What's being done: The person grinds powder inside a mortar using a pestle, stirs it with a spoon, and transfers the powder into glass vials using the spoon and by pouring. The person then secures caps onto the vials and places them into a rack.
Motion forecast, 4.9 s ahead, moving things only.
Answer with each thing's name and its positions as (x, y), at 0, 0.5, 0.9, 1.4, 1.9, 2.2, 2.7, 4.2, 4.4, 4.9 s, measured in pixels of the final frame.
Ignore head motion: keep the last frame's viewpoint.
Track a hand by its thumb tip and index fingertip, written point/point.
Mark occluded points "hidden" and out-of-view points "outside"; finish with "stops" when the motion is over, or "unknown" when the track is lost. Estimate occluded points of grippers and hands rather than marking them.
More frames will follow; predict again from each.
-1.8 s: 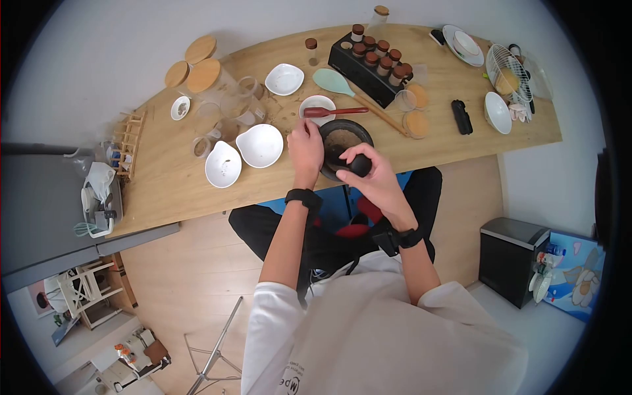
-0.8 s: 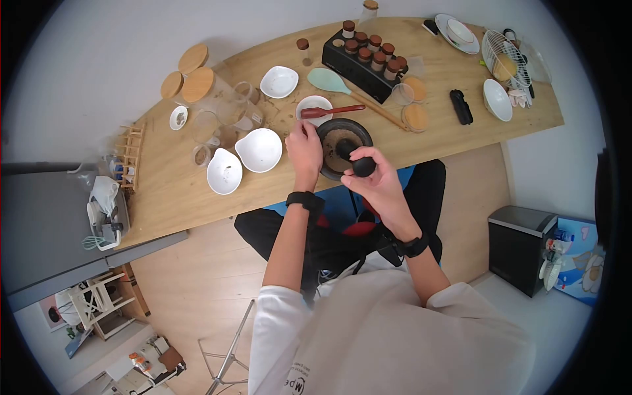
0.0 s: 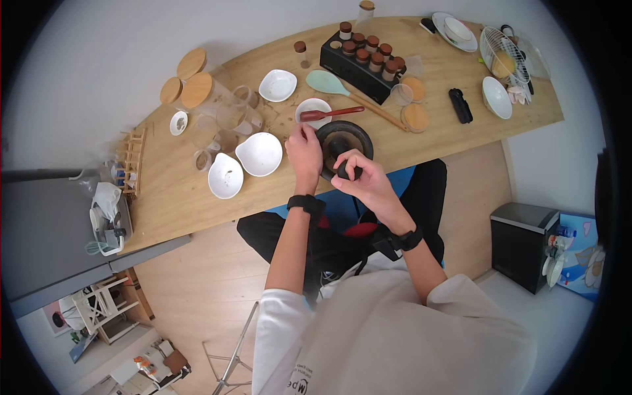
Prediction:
black pestle: (345, 164) (348, 156) (364, 154) (359, 156) (348, 166) (353, 148) (343, 142) (341, 143) (341, 144) (347, 144)
right hand: (335, 184)/(353, 180) (340, 171)/(347, 156) (355, 167)/(364, 151) (359, 163)/(368, 147) (348, 175)/(363, 161) (349, 153)/(364, 143) (344, 132)/(361, 130) (335, 129)/(334, 123) (339, 121)/(338, 115) (336, 121)/(335, 115)

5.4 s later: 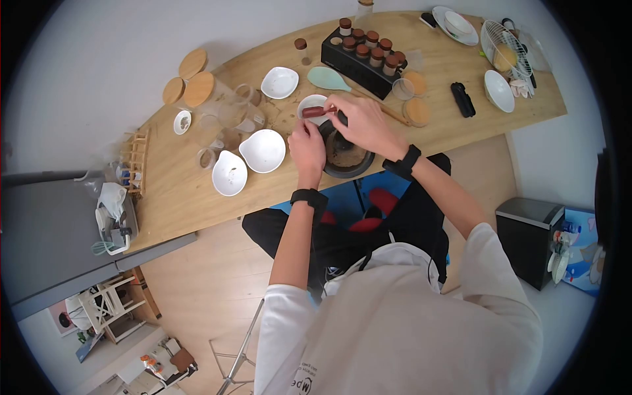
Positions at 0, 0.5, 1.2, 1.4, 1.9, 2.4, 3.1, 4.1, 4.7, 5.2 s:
black pestle: (342, 134) (348, 139) (351, 136) (346, 143) (352, 132) (353, 146) (352, 142) (347, 149) (351, 146) (348, 139)
right hand: (332, 117)/(333, 113) (332, 131)/(335, 122) (337, 116)/(346, 113) (335, 133)/(341, 127) (344, 125)/(351, 120) (347, 141)/(355, 135) (346, 141)/(355, 134) (339, 149)/(348, 140) (347, 145)/(349, 135) (349, 141)/(353, 133)

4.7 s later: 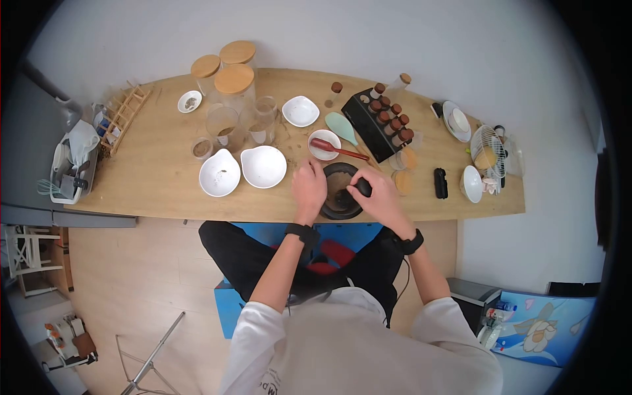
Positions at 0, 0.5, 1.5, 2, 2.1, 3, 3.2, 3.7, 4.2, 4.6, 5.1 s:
left hand: (314, 160)/(313, 167) (313, 162)/(315, 168) (313, 162)/(314, 167) (240, 192)/(244, 199) (220, 190)/(219, 196) (233, 194)/(232, 201) (252, 185)/(252, 197) (256, 186)/(259, 198) (258, 171)/(256, 177) (265, 146)/(257, 129) (267, 143)/(261, 134)

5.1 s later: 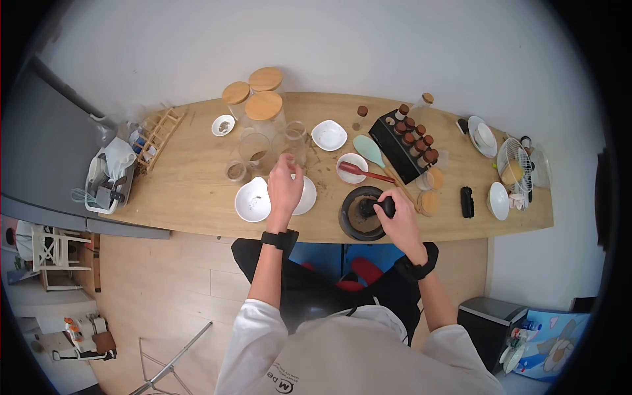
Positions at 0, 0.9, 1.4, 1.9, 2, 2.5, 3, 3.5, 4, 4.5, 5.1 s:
left hand: (297, 167)/(291, 159) (353, 182)/(349, 185) (354, 179)/(350, 187) stops

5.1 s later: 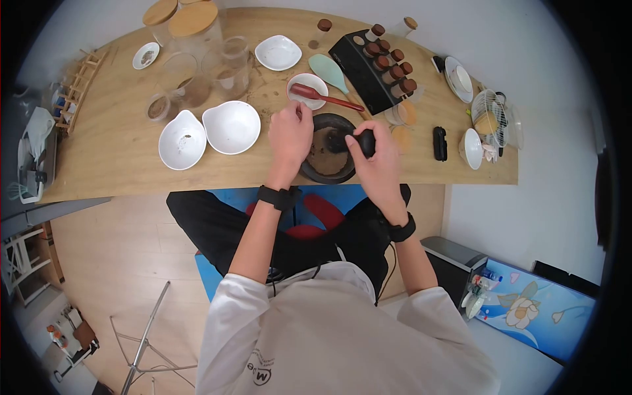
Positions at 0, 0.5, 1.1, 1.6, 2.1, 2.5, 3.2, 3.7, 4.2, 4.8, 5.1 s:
black pestle: (352, 142) (342, 152) (341, 150) (355, 155) (367, 156) (340, 99) (238, 118) (233, 122) (233, 124) (243, 120) (243, 120)
left hand: (304, 104)/(304, 114) (305, 105)/(304, 114) (305, 104)/(303, 115) (304, 105)/(302, 115) (303, 104)/(302, 115) (305, 126)/(306, 119) (308, 133)/(305, 123) (304, 134)/(310, 136) (303, 131)/(306, 118) (307, 128)/(310, 117) (307, 128)/(311, 115)
right hand: (350, 140)/(362, 134) (340, 150)/(350, 143) (335, 154)/(345, 144) (350, 158)/(359, 151) (374, 160)/(384, 155) (346, 104)/(361, 98) (255, 126)/(252, 116) (256, 117)/(255, 116) (254, 127)/(255, 122) (327, 91)/(338, 76) (352, 106)/(366, 92)

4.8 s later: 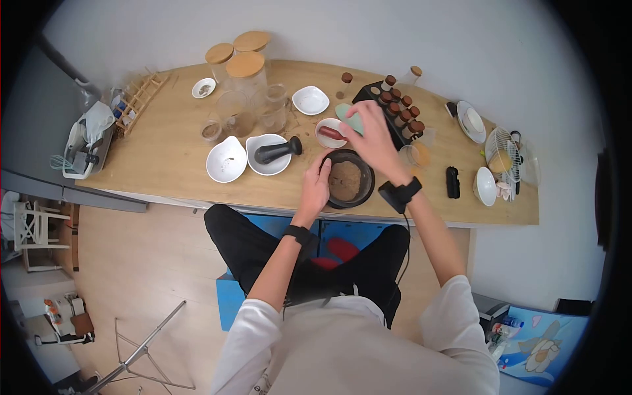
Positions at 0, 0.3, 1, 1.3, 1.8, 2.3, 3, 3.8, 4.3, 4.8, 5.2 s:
dark red spoon: (333, 133) (347, 140) (372, 125) (392, 150) (368, 157) (369, 164) (374, 160) (365, 174) (371, 170) (363, 169) (370, 175)
left hand: (328, 161)/(332, 153) (328, 160)/(332, 150) (327, 159)/(331, 149) (327, 161)/(333, 153) (327, 162)/(333, 153) (329, 152)/(337, 150) (341, 148)/(350, 148) (340, 146)/(349, 150) (338, 154)/(346, 151) (337, 159)/(348, 150) (339, 159)/(349, 150)
right hand: (342, 128)/(351, 116) (366, 144)/(378, 132) (385, 123)/(383, 125) (413, 153)/(412, 148) (383, 172)/(385, 165) (373, 181)/(372, 173) (377, 178)/(379, 172) (364, 191)/(363, 181) (371, 186)/(374, 176) (368, 188)/(371, 180) (371, 186)/(377, 182)

